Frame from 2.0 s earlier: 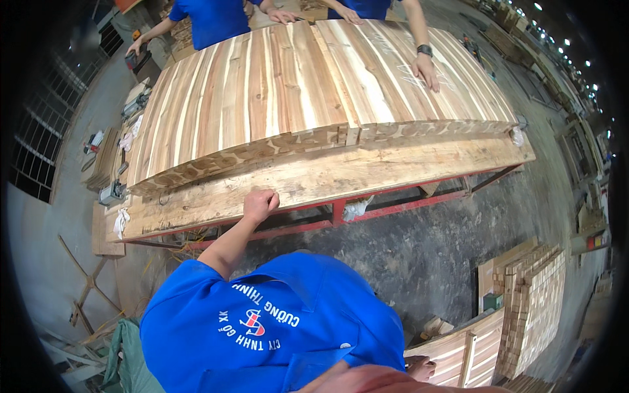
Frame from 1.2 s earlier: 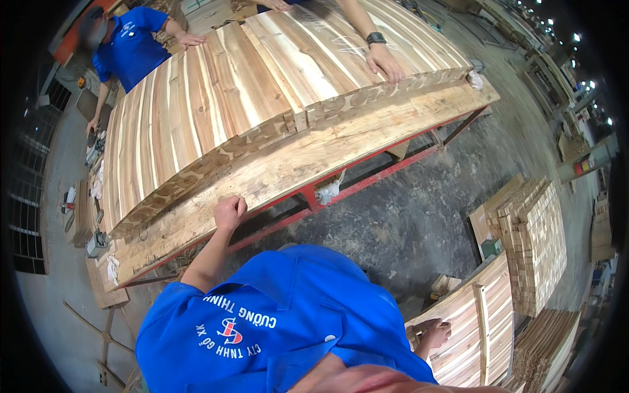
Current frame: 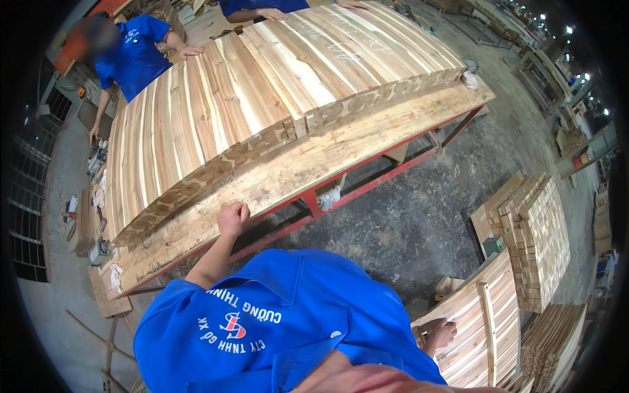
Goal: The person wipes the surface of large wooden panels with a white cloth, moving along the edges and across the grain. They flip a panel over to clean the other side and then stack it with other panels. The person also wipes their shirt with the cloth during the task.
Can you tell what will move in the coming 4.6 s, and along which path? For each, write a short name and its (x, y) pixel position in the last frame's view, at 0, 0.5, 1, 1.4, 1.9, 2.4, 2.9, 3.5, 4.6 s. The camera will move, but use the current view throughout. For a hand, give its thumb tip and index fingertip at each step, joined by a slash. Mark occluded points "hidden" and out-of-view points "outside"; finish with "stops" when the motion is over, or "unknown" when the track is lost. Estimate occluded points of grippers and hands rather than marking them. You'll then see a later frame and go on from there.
right hand: (447, 319)/(455, 322) (447, 319)/(456, 322) (447, 319)/(455, 322) (447, 319)/(455, 322) (447, 319)/(454, 322) (447, 319)/(455, 322) (447, 318)/(454, 322) (449, 320)/(446, 323) (446, 318)/(442, 325)

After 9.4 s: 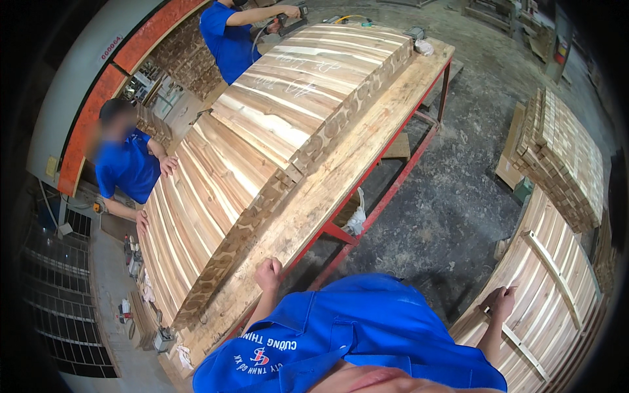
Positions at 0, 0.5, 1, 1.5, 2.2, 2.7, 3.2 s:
left hand: (275, 260)/(275, 265) (275, 257)/(274, 265) (275, 257)/(274, 265) (276, 259)/(277, 265) (276, 259)/(276, 266) (361, 232)/(354, 234) (419, 184)/(418, 182)
right hand: (506, 285)/(505, 291) (506, 286)/(505, 291) (506, 285)/(506, 289) (508, 284)/(508, 288) (506, 284)/(502, 288) (504, 291)/(503, 296) (501, 295)/(498, 304)

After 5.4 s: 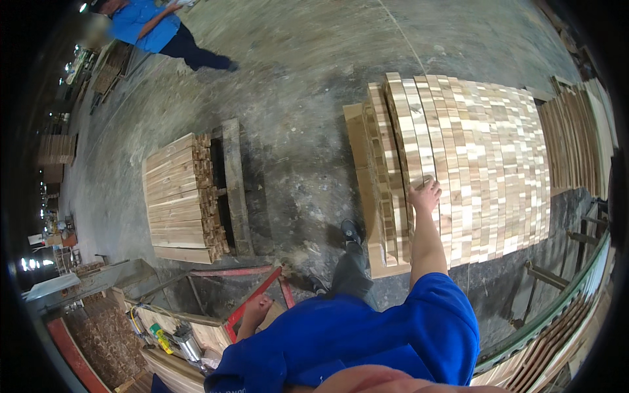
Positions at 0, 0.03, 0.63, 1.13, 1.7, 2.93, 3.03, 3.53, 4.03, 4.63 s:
laminated wooden beam: (413, 165) (413, 164) (413, 155) (413, 155) (412, 156) (291, 265) (280, 275) (207, 316) outside outside
laminated wooden beam: (428, 164) (427, 162) (426, 153) (426, 154) (425, 153) (298, 281) (289, 292) (225, 321) (246, 386) outside
left hand: (273, 300)/(270, 299) (274, 299)/(271, 299) (286, 283)/(282, 283) (281, 279)/(277, 279) (288, 275)/(284, 274) (285, 281)/(302, 267) (276, 286)/(294, 269) (221, 339)/(223, 315) outside outside
right hand: (410, 187)/(433, 175) (410, 186)/(433, 174) (409, 189)/(433, 168) (407, 189)/(433, 167) (406, 190)/(432, 165) (369, 277)/(360, 250) (361, 288)/(352, 259) (301, 278)/(288, 248) outside/(239, 380) outside

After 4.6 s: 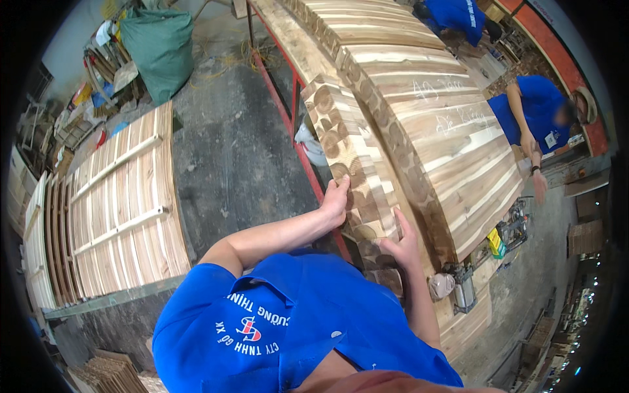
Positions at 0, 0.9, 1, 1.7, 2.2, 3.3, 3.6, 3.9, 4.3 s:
laminated wooden beam: (358, 187) (345, 162) (344, 162) (328, 177) (321, 179) (344, 155) (362, 180) (358, 172) (359, 161)
laminated wooden beam: (383, 183) (365, 119) (368, 121) (368, 121) (368, 121) (390, 174) (388, 176) (382, 166) (379, 153)
left hand: (347, 174)/(351, 174) (347, 115)/(333, 118) (342, 118)/(333, 120) (323, 122)/(321, 132) (308, 105)/(320, 117) (374, 177)/(387, 153) (371, 179)/(387, 162) (364, 169)/(393, 160) (369, 187)/(383, 179)
right hand: (380, 241)/(396, 210) (355, 154)/(371, 129) (352, 157)/(368, 133) (354, 198)/(373, 187) (367, 190)/(371, 194) (405, 216)/(430, 195) (391, 217)/(415, 208) (394, 212)/(416, 211) (423, 213)/(424, 204)

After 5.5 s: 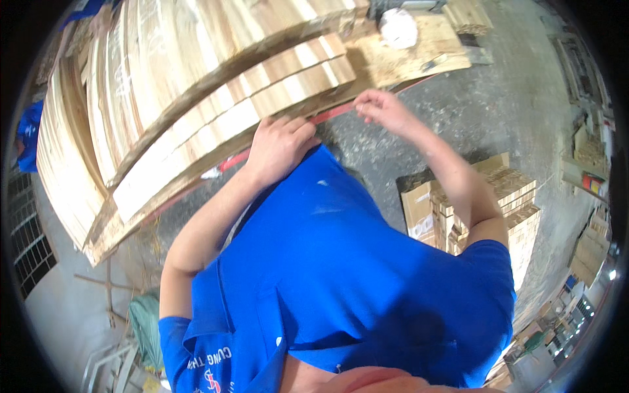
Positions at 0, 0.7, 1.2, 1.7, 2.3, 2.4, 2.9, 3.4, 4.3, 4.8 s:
white cloth: (210, 174) (210, 174) (210, 174) (209, 175) (179, 229) (190, 233) (255, 227) (257, 202) (262, 201) (253, 204)
left hand: (317, 144)/(306, 138) (321, 163)/(312, 161) (241, 197)/(242, 197) (264, 217)/(272, 216) (255, 211)/(255, 216) (256, 208)/(254, 213) (275, 191)/(266, 191) (267, 183)/(263, 180) (272, 187)/(268, 183) (271, 186)/(267, 182)
right hand: (358, 106)/(354, 107) (287, 128)/(285, 130) (192, 210)/(196, 213) (211, 173)/(216, 169) (175, 211)/(174, 212) (167, 215)/(165, 216) (278, 235)/(277, 232) (290, 230)/(290, 225) (276, 207)/(276, 201) (271, 221)/(271, 216)

